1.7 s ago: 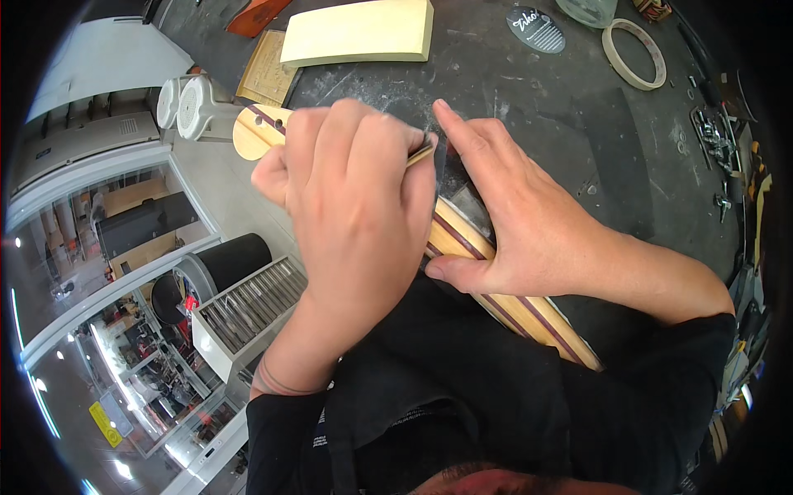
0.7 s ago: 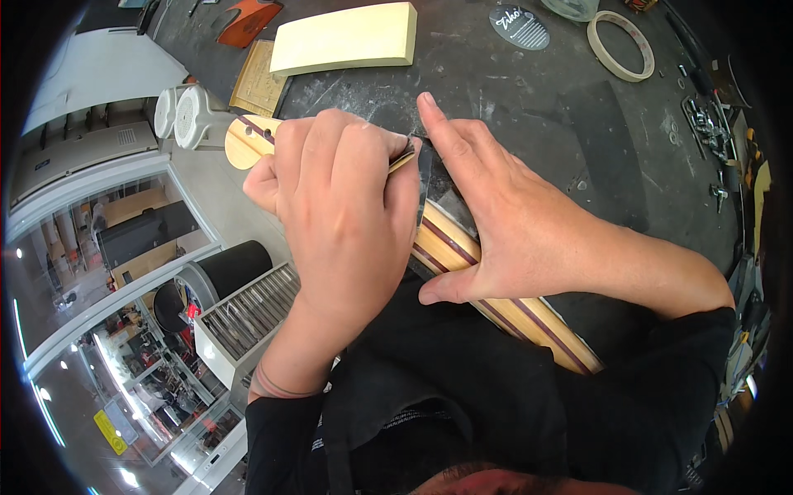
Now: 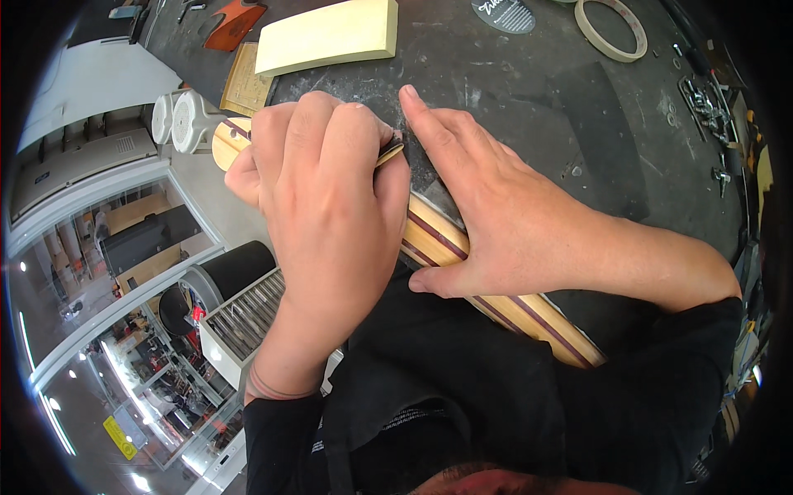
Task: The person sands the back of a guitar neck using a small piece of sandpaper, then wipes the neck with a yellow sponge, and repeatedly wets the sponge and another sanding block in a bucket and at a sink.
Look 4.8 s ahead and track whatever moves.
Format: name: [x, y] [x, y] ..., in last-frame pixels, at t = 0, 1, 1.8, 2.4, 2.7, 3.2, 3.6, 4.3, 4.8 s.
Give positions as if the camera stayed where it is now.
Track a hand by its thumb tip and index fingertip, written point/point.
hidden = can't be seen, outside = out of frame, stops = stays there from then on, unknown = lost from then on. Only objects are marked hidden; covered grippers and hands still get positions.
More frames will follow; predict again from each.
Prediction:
small dark sandpaper piece: [392, 148] [387, 195] [385, 229] [404, 218] [309, 126] [415, 119] [443, 158] [383, 297] [416, 305]
left hand: [385, 154]/[375, 163] [380, 174]/[369, 177] [373, 214]/[362, 222] [393, 202]/[381, 210] [338, 98]/[320, 100] [249, 130]/[240, 73] [280, 205]/[253, 219] [362, 270]/[352, 240] [395, 294]/[378, 273]
right hand: [431, 265]/[417, 91] [428, 258]/[419, 92] [433, 260]/[409, 97] [431, 258]/[414, 88] [424, 253]/[413, 81] [438, 114]/[396, 75] [471, 168]/[454, 131] [395, 300]/[358, 261] [450, 322]/[388, 274]

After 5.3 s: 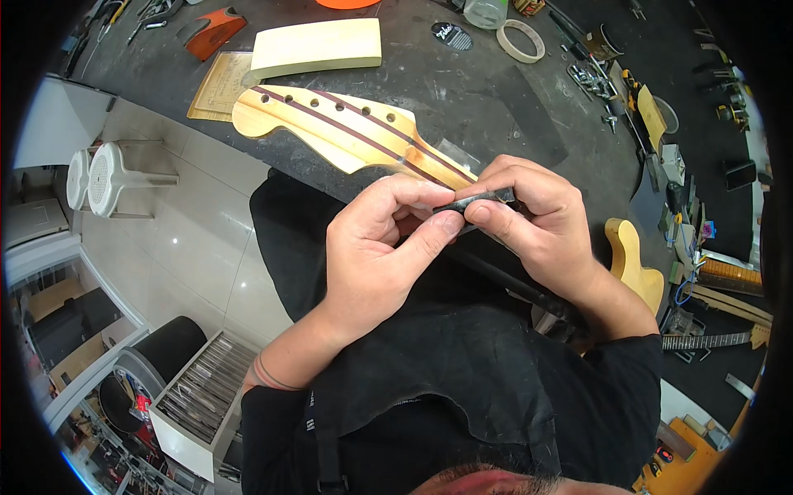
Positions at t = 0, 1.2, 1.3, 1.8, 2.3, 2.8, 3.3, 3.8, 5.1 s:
small dark sandpaper piece: [473, 204] [430, 165] [422, 151] [429, 152] [463, 189] [447, 191] [430, 143] [418, 150] [419, 133]
left hand: [448, 220]/[448, 194] [373, 189]/[360, 179] [364, 184]/[358, 175] [284, 135]/[276, 119] [430, 198]/[434, 173] [390, 204]/[380, 178] [295, 174]/[287, 159] [370, 181]/[362, 123] [378, 170]/[400, 80]
right hand: [469, 212]/[465, 203] [441, 190]/[433, 149] [435, 183]/[428, 140] [452, 176]/[432, 140] [472, 185]/[461, 142] [464, 196]/[453, 177] [448, 156]/[432, 133] [441, 171]/[425, 146] [439, 149]/[433, 129]

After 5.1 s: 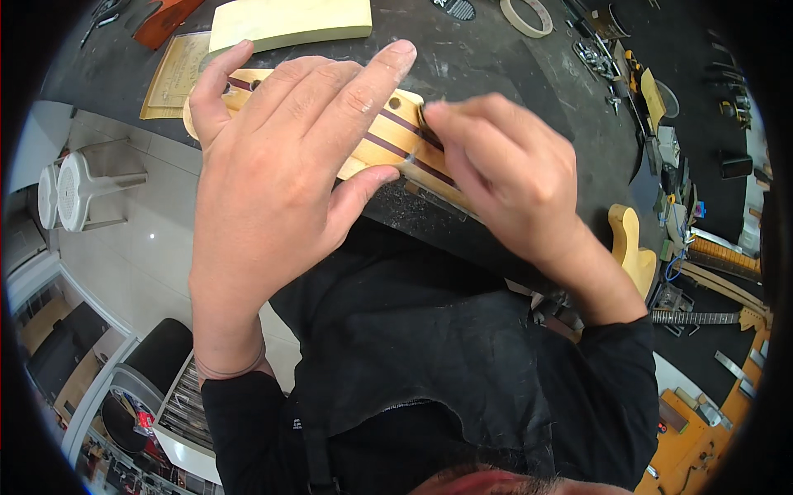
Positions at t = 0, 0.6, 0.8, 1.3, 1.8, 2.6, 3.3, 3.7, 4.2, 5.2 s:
small dark sandpaper piece: [425, 121] [432, 120] [429, 135] [435, 136] [430, 117] [441, 159] [426, 132] [439, 139] [437, 143] [428, 120]
left hand: [377, 169]/[410, 59] [377, 170]/[396, 55] [380, 172]/[398, 59] [385, 172]/[399, 57] [381, 171]/[390, 53] [399, 170]/[416, 52] [397, 171]/[399, 43] [407, 149]/[392, 26] [404, 159]/[393, 34] [405, 150]/[376, 30]
right hand: [447, 140]/[444, 118] [458, 140]/[448, 119] [454, 151]/[445, 130] [454, 163]/[446, 137] [452, 163]/[441, 134] [464, 196]/[446, 177] [455, 174]/[439, 154] [461, 174]/[447, 153] [463, 177]/[448, 154] [448, 158]/[437, 136]

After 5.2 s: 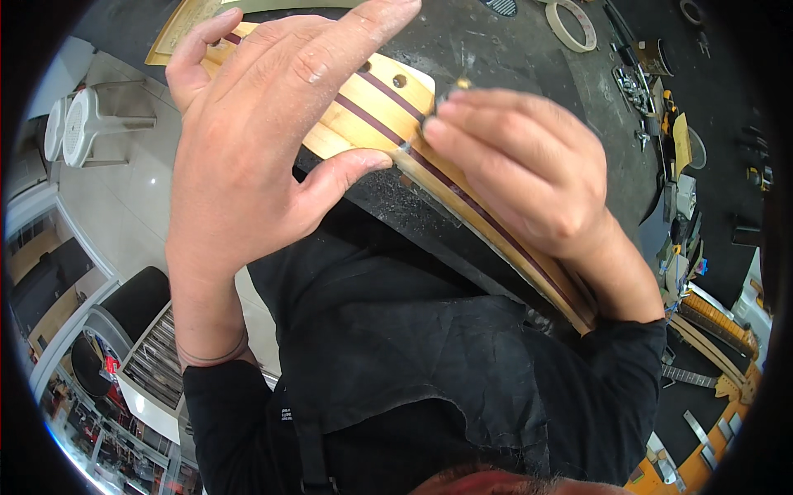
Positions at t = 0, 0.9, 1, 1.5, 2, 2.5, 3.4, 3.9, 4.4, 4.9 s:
small dark sandpaper piece: [440, 108] [440, 122] [439, 99] [441, 102] [435, 134] [448, 118] [449, 85] outside [424, 156] [267, 293]
left hand: [407, 136]/outside [384, 164]/[396, 16] [389, 161]/[399, 11] [373, 156]/[397, 12] [383, 123]/[405, 9] [375, 122]/outside [327, 125]/[379, 6] unknown
right hand: [455, 155]/[446, 127] [459, 176]/[443, 149] [462, 160]/[444, 130] [465, 171]/[439, 137] [449, 183]/[427, 163] [468, 174]/[438, 141] [487, 149]/[449, 131] [623, 42]/outside [462, 153]/[472, 147] [429, 126]/[397, 83]

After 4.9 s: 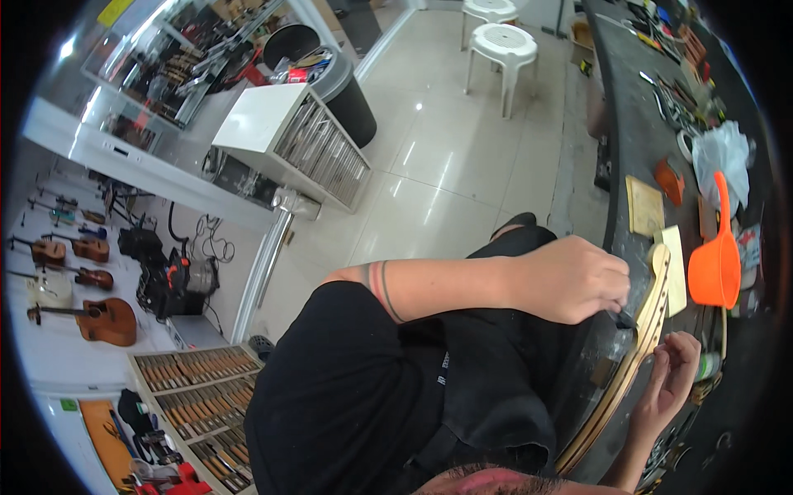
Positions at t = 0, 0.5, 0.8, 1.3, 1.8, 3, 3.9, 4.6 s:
small dark sandpaper piece: [623, 321] [274, 66] hidden hidden hidden hidden hidden hidden
yellow sponge: [674, 269] [674, 269] [674, 269] [670, 262] [570, 30] [503, 60] [595, 113] [658, 215]
left hand: [612, 308]/[609, 303] [310, 60]/[280, 50] [411, 102]/[396, 85] [555, 135]/[554, 104] [577, 45]/[600, 37] [479, 88]/[475, 67] [541, 105]/[526, 71] [646, 227]/[668, 207]
right hand: [662, 352]/[669, 338] [670, 312]/[675, 290] [714, 301]/[727, 289] [658, 278]/[678, 249] [560, 48]/[582, 20] [460, 89]/[517, 63] [631, 114]/[642, 125] [707, 271]/[716, 249]

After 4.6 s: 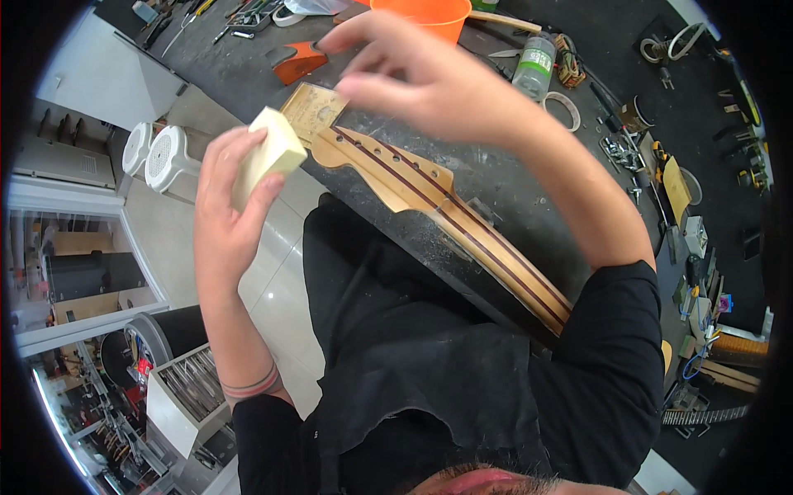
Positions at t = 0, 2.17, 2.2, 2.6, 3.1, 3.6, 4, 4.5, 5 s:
yellow sponge: [265, 158] [489, 308] [491, 308] [501, 304] [504, 295] [466, 272] [329, 137] [245, 123] [266, 145]
left hand: [277, 179]/[264, 135] [505, 319]/[530, 294] [515, 332]/[541, 309] [535, 324]/[550, 292] [538, 316]/[551, 281] [503, 292]/[520, 256] [328, 163]/[339, 117] [251, 136]/[254, 107] [265, 153]/[256, 118]
right hand: [343, 92]/[334, 55] [420, 71]/[416, 59] [417, 73]/[413, 61] [418, 69]/[414, 60] [426, 68]/[421, 60] [426, 74]/[421, 62] [435, 76]/[431, 64] [422, 96]/[416, 87] [416, 105]/[410, 98]

